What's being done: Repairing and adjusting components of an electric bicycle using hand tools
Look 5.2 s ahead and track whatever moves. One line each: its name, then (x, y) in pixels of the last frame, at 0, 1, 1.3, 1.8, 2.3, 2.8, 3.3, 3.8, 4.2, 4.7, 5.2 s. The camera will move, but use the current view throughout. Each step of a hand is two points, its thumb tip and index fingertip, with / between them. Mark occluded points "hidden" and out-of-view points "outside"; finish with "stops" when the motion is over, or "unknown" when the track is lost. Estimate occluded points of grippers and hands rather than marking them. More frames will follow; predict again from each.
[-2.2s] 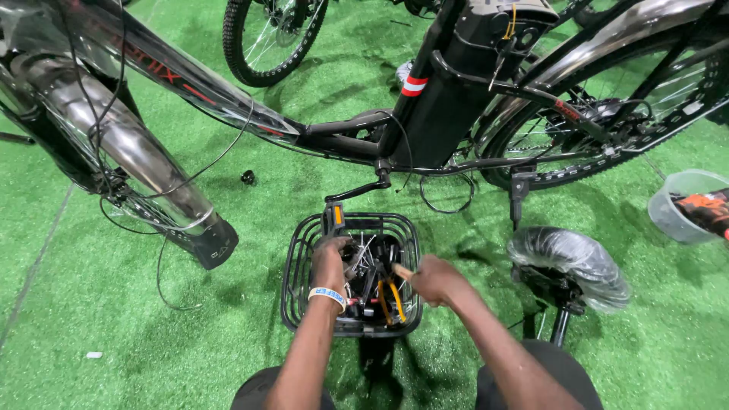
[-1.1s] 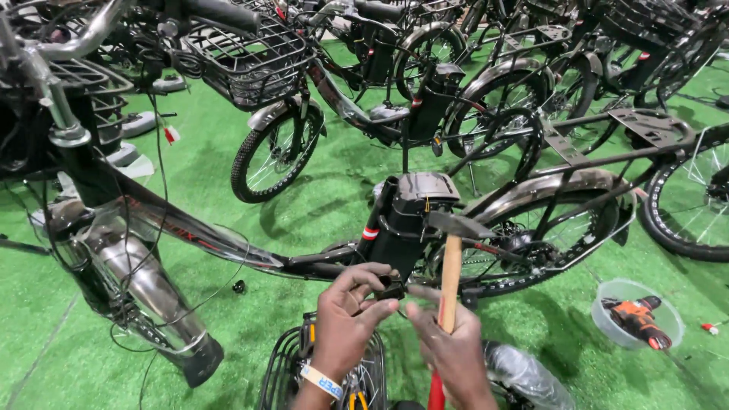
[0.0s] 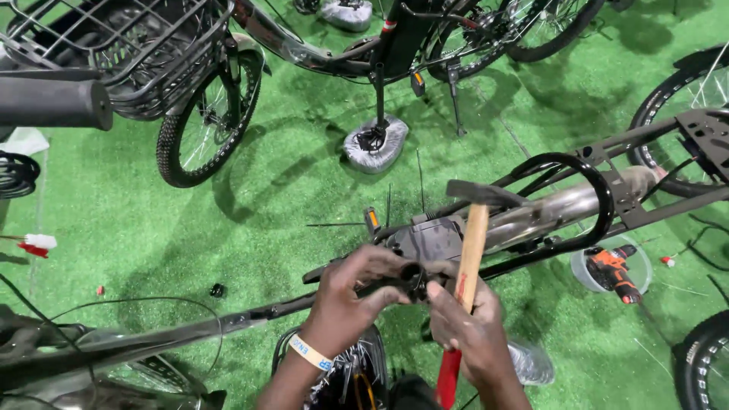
hammer with wooden and red handle: (465, 290) (444, 285) (471, 302) (450, 327) (464, 325) (459, 326) (456, 324) (463, 320) (479, 351) (398, 357) (481, 266)
black seat post clamp: (412, 277) (405, 264) (404, 264) (402, 266) (399, 268) (399, 266) (401, 265) (403, 264) (405, 264) (406, 264) (403, 269)
left hand: (408, 300)/(399, 264) (405, 283)/(404, 247) (409, 280)/(400, 249) (397, 279)/(396, 252) (398, 284)/(398, 252) (394, 288)/(395, 254) (398, 283)/(390, 258) (398, 288)/(394, 256) (402, 284)/(393, 261) (390, 275)/(405, 261) (408, 292)/(391, 270)
right hand: (436, 291)/(434, 275) (418, 274)/(421, 269) (451, 293)/(455, 263) (437, 353)/(438, 304) (454, 354)/(461, 310) (452, 354)/(454, 304) (452, 353)/(450, 303) (454, 339)/(459, 292) (472, 371)/(473, 343) (387, 353)/(383, 364) (469, 267)/(466, 256)

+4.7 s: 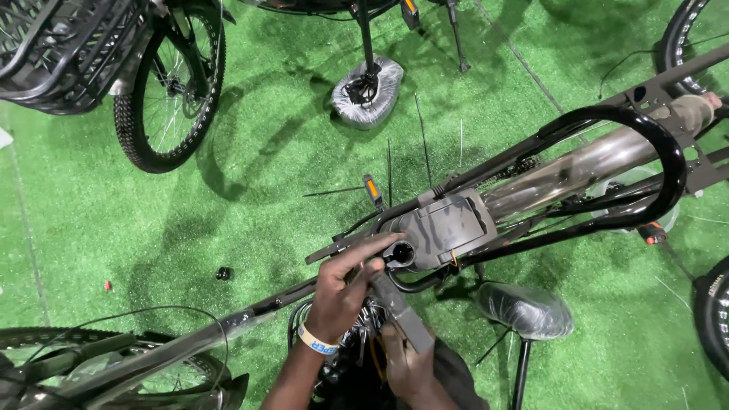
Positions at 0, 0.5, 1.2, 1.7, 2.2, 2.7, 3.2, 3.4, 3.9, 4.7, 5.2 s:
hammer with wooden and red handle: (401, 330) (491, 238) (473, 227) (459, 227) (473, 279) (482, 343) outside outside (354, 394) outside (342, 390)
black seat post clamp: (400, 253) (396, 253) (395, 255) (395, 256) (392, 266) (403, 271) (440, 238) stops
left hand: (382, 267)/(398, 238) (406, 275)/(382, 253) (399, 276)/(374, 262) (394, 278)/(373, 264) (401, 284)/(391, 250) (405, 276)/(400, 251) (363, 319)/(366, 305) (370, 353)/(344, 333) (350, 345)/(350, 346) (341, 363)/(320, 347) (363, 315)/(349, 325)
right hand: (389, 329)/(386, 339) (478, 245)/(473, 227) (434, 236)/(419, 203) (423, 229)/(407, 191) (464, 286)/(465, 254) (464, 340)/(481, 309) (406, 370)/(406, 346) (390, 383)/(386, 350) outside/(403, 385) (426, 365)/(423, 350) (423, 380)/(414, 365)

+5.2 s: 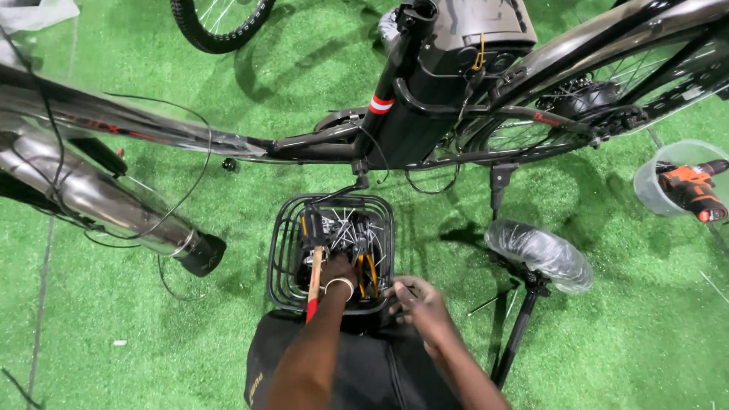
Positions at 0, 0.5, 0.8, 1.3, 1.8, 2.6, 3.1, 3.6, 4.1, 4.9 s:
plastic-wrapped saddle with seat post: (538, 259) (538, 259) (538, 259) (559, 244) (601, 235) hidden hidden hidden hidden hidden
silver folding hex key tool: hidden (377, 267) (482, 282) (522, 319) (543, 372) outside outside outside outside outside
left hand: (359, 262)/(343, 269) (371, 271)/(374, 260) (437, 284)/(435, 259) (431, 285)/(433, 266) (533, 303)/(532, 304) outside unknown
right hand: (396, 289)/(391, 280) (390, 275)/(396, 265) (473, 271)/(478, 263) (509, 320)/(523, 327) (525, 368)/(512, 349) outside unknown

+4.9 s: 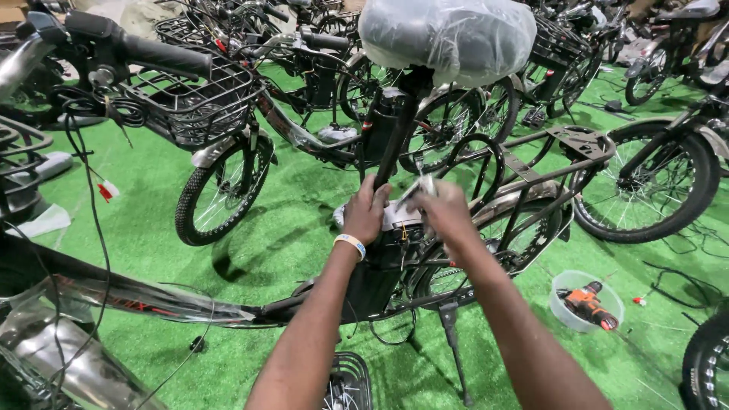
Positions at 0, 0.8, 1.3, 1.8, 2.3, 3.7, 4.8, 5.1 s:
plastic-wrapped saddle with seat post: (447, 39) (413, 106) (415, 115) (427, 75) (452, 41) (429, 125) (429, 155) (428, 155)
silver folding hex key tool: (417, 190) (465, 325) (465, 327) (420, 400) (439, 348) hidden (403, 334) (405, 253)
left hand: (388, 188)/(387, 189) (391, 195)/(388, 193) (393, 198)/(392, 195) (391, 191)/(389, 186) (393, 190)/(395, 185) (386, 198)/(390, 188) (382, 211)/(392, 204) (381, 211)/(392, 203)
right hand: (410, 202)/(409, 203) (450, 334)/(467, 308) (455, 323)/(462, 304) (416, 376)/(411, 369) (432, 307)/(431, 301) (412, 157)/(419, 158) (403, 294)/(400, 303) (409, 255)/(398, 258)

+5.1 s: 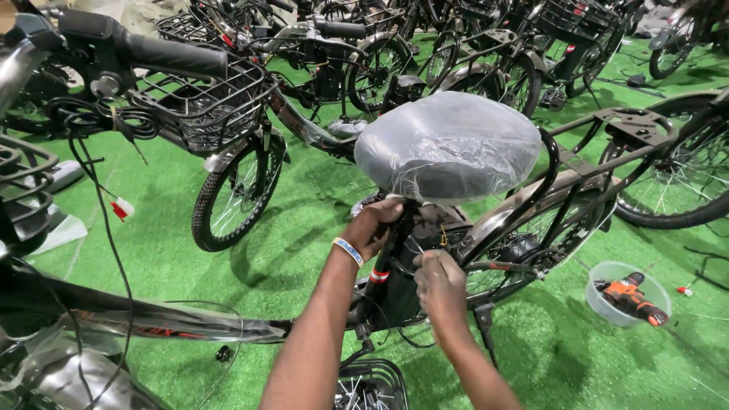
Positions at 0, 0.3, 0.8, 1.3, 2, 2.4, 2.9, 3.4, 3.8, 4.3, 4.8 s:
plastic-wrapped saddle with seat post: (447, 148) (442, 148) (444, 149) (438, 145) (437, 141) (437, 139) (437, 143) (436, 140) (433, 143) stops
silver folding hex key tool: (424, 257) (408, 250) (399, 246) (400, 265) (403, 250) (403, 250) (404, 246) (409, 253) (406, 262) stops
left hand: (396, 210)/(409, 201) (396, 208)/(405, 196) (390, 211)/(398, 199) (387, 206)/(393, 196) (395, 199)/(401, 188) (394, 199)/(398, 189) (396, 201)/(400, 190) (392, 200)/(396, 190) (392, 202)/(395, 192) (387, 203)/(391, 194) (387, 208)/(392, 198)
right hand: (428, 260)/(417, 263) (408, 246)/(406, 252) (406, 244)/(397, 255) (391, 261)/(404, 256) (403, 262)/(412, 259) (410, 248)/(401, 258) (402, 253)/(411, 256) (398, 254)/(412, 252) (411, 240)/(395, 256) (417, 245)/(391, 256) (421, 251)/(394, 253)

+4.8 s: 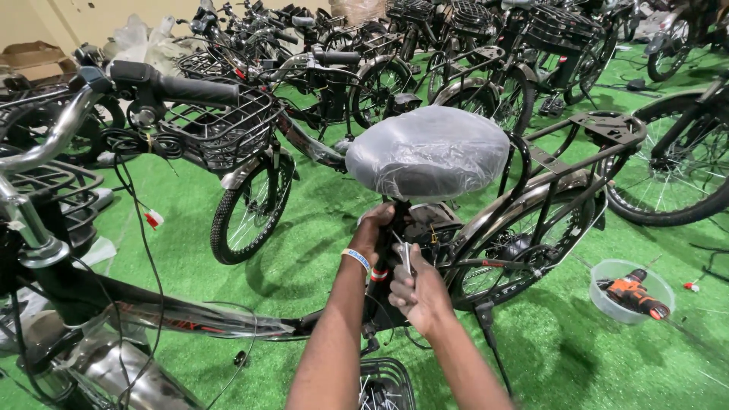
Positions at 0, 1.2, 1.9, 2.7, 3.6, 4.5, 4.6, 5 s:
right hand: (418, 245)/(394, 249) (399, 256)/(397, 242) (395, 254)/(404, 258) (409, 254)/(392, 262) (405, 260)/(397, 266) (407, 250)/(386, 259) (408, 251)/(388, 258) (408, 259)/(399, 251)

